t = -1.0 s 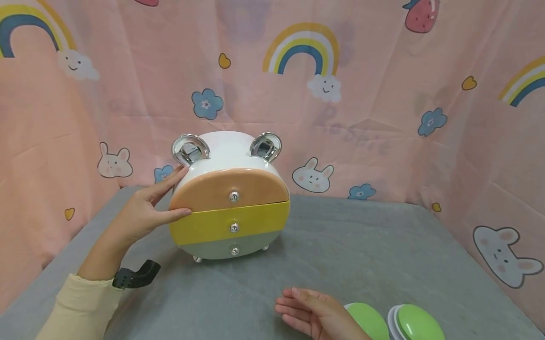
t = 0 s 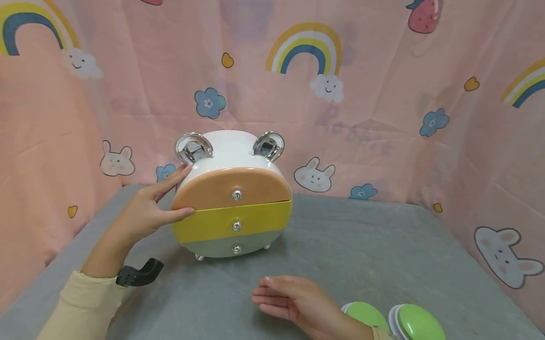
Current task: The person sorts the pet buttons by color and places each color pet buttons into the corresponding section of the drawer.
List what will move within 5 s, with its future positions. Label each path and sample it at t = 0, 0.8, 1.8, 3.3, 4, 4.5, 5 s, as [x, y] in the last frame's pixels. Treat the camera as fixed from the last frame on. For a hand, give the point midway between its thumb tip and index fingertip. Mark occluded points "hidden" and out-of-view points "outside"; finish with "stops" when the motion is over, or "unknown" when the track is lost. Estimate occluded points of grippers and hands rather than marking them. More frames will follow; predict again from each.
gray-green drawer with silver knob: [233, 246] [233, 246] [233, 245] [234, 248] [236, 259] [236, 268] [238, 277]
right hand: [268, 279] [248, 253] [242, 246] [242, 251] [245, 272] [247, 288] [247, 302]

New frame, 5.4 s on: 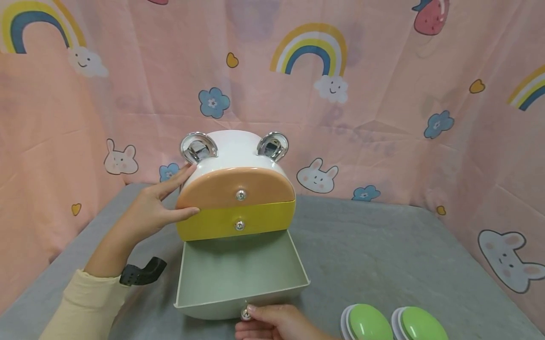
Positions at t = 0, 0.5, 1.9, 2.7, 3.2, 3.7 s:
right hand: [250, 312] [251, 319] [269, 337] [342, 320] [373, 305] [380, 300]

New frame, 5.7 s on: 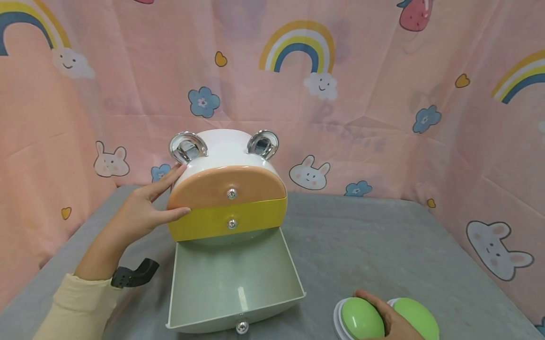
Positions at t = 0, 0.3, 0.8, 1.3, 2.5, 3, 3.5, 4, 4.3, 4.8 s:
green pet button with white base: [359, 319] [359, 319] [359, 319] [359, 319] [342, 294] [313, 279] [290, 273] [271, 270] [262, 271] [250, 275]
right hand: [364, 302] [367, 306] [367, 306] [367, 307] [345, 283] [317, 269] [294, 267] [276, 263] [267, 264] [254, 268]

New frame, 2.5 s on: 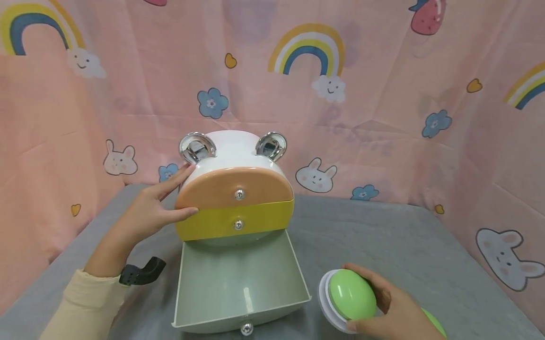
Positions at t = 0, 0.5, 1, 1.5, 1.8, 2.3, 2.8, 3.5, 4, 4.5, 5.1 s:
green pet button with white base: [348, 298] [320, 282] [297, 276] [278, 272] [269, 273] [256, 276] [239, 279] [229, 286] [225, 288] [224, 292] [226, 294]
right hand: [351, 287] [324, 272] [301, 269] [282, 265] [273, 266] [260, 269] [245, 272] [236, 278] [232, 279] [230, 285] [231, 287]

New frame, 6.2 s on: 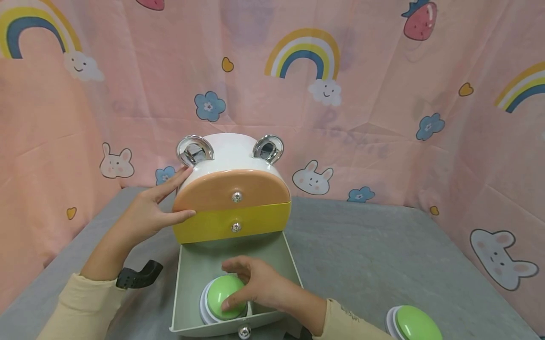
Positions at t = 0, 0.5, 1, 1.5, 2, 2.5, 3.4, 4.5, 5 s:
right hand: [230, 283] [242, 283] [271, 286] [317, 278] [345, 282] [375, 288] [422, 303] unknown

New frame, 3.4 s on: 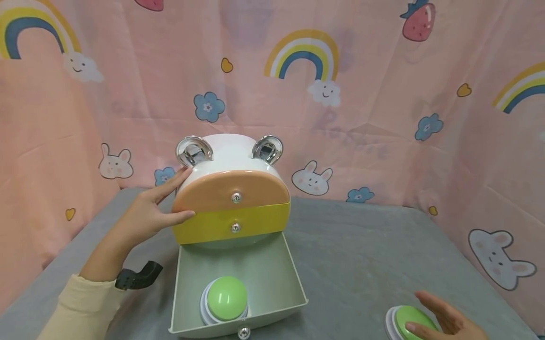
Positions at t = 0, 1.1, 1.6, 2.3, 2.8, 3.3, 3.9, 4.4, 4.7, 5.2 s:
green pet button with white base: [412, 325] hidden hidden [399, 304] [363, 286] [335, 270] [303, 263] [284, 263] [276, 262] [265, 267]

